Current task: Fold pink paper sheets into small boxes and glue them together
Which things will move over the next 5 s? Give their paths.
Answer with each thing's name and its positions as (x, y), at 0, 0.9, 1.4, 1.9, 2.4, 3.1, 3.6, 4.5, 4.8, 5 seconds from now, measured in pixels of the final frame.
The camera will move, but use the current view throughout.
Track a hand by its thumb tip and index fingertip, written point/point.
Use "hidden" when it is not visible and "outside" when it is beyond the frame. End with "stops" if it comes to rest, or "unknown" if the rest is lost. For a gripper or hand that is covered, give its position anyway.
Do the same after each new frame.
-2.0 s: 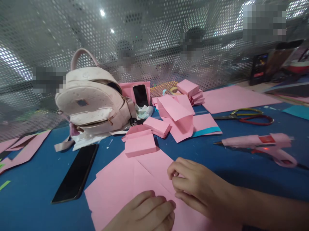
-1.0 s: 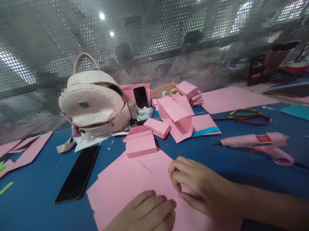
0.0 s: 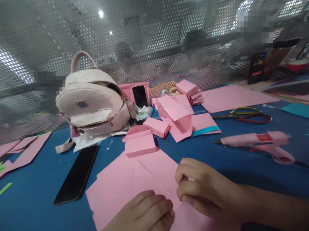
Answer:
narrow pink paper strip: (177, 203) (178, 203) (174, 205) (172, 205) (173, 204) (173, 206) (173, 205) (173, 199) (175, 195) (175, 197)
left hand: (169, 214)/(175, 211) (168, 221)/(174, 216) (174, 223)/(173, 202) (171, 220)/(175, 214) (171, 219)/(175, 214) (171, 223)/(177, 212) (170, 224)/(176, 206) (167, 220)/(174, 213) (165, 214)/(174, 206) (163, 215)/(172, 205)
right hand: (184, 193)/(184, 202) (181, 213)/(174, 199) (179, 206)/(175, 197) (179, 204)/(177, 197) (178, 202)/(178, 198) (178, 201)/(178, 197) (177, 200)/(178, 198) (177, 190)/(175, 195) (177, 186)/(176, 190) (177, 184)/(179, 192)

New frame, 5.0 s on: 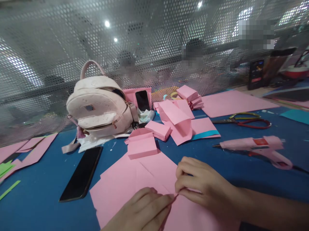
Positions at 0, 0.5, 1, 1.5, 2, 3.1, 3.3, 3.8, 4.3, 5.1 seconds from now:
narrow pink paper strip: (175, 198) (175, 202) (175, 201) (176, 200) (175, 200) (178, 195) (180, 194) (181, 194) (175, 196) (173, 189)
left hand: (163, 214)/(172, 205) (168, 220)/(176, 211) (166, 214)/(171, 211) (165, 216)/(169, 215) (167, 225)/(166, 222) (166, 219)/(175, 204) (167, 219)/(176, 205) (169, 229)/(176, 204) outside/(170, 225) (162, 204)/(170, 200)
right hand: (177, 185)/(178, 193) (179, 199)/(177, 201) (184, 208)/(180, 208) (189, 205)/(186, 202) (200, 198)/(198, 206) (191, 197)/(180, 194) (194, 201)/(183, 189) unknown

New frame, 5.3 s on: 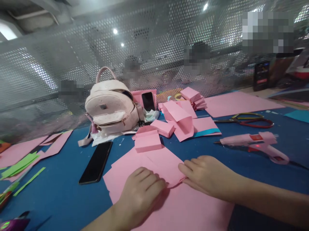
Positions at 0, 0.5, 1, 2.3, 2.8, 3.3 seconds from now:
narrow pink paper strip: (172, 181) (168, 169) (171, 183) (180, 190) stops
left hand: (163, 185)/(168, 184) (155, 168)/(152, 181) (153, 180)/(152, 188) (159, 189)/(170, 177) (163, 196)/(175, 191) (165, 201)/(176, 190)
right hand: (182, 172)/(187, 174) (181, 164)/(185, 180) (184, 168)/(195, 180) (211, 196)/(216, 206) unknown

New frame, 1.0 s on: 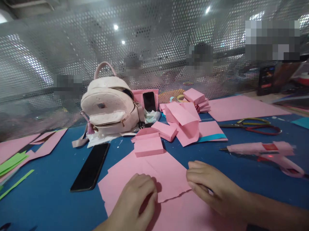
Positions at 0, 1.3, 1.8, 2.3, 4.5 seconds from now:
pink hot glue gun: (267, 150) (267, 150) (267, 150) hidden (201, 167)
narrow pink paper strip: (173, 192) (184, 201) stops
left hand: (155, 191)/(153, 201) (162, 203)/(175, 190) (167, 212)/(181, 207) (169, 217)/(182, 205) (156, 197)/(169, 187)
right hand: (190, 179)/(203, 194) (223, 216)/(227, 226) unknown

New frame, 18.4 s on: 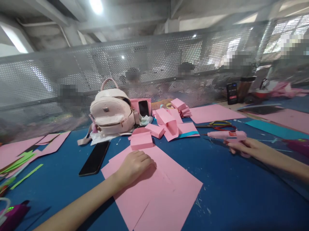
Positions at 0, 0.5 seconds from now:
right hand: (226, 143)/(231, 153) (239, 148)/(236, 143)

